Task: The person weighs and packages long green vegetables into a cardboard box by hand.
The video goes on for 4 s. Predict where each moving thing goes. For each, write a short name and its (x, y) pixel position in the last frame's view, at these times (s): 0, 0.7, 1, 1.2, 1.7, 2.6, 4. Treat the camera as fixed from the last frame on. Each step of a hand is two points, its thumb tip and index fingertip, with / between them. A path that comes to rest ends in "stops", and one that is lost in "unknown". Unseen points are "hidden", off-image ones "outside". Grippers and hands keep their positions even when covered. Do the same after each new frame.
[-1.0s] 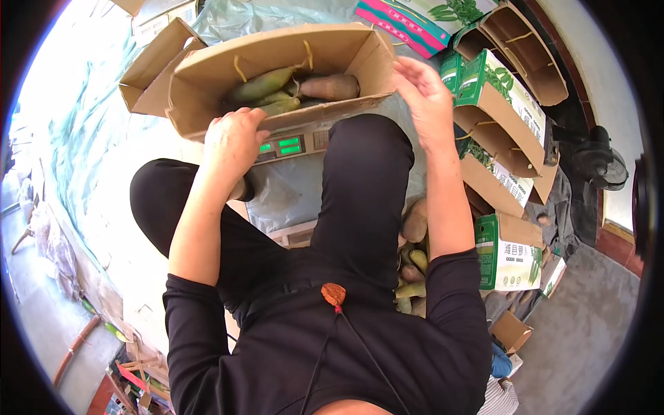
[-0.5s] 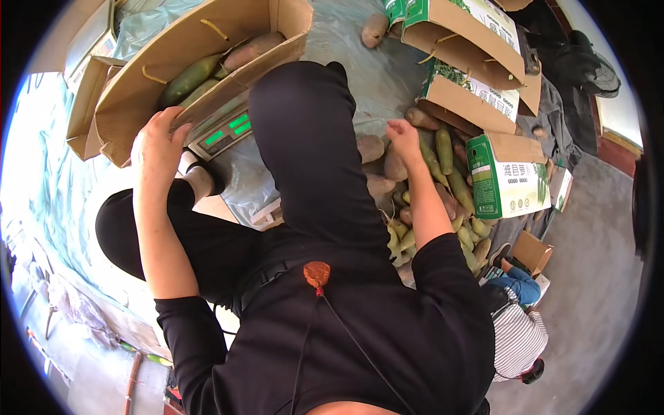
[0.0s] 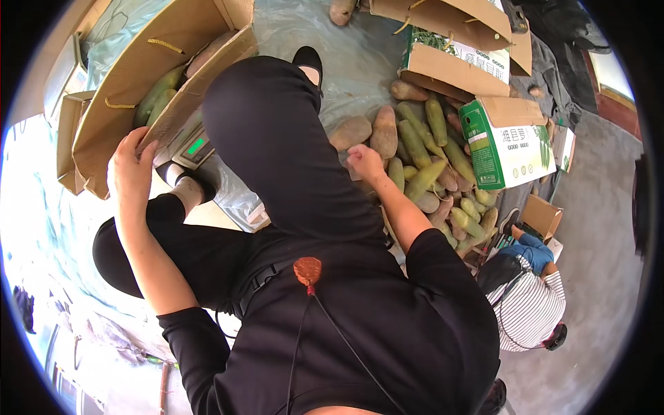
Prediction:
long green radish: (424, 181) (407, 171) (404, 170) (402, 147) outside (151, 82) (151, 82)
left hand: (151, 143)/(146, 129) (150, 144)/(144, 133) (146, 147)/(139, 136) (147, 151)/(140, 137) (147, 151)/(138, 141) (146, 150)/(136, 138) (100, 154)/(90, 141)
right hand: (348, 160)/(350, 154) (402, 166)/(421, 161) (398, 167)/(418, 159) (396, 143)/(415, 131) unknown

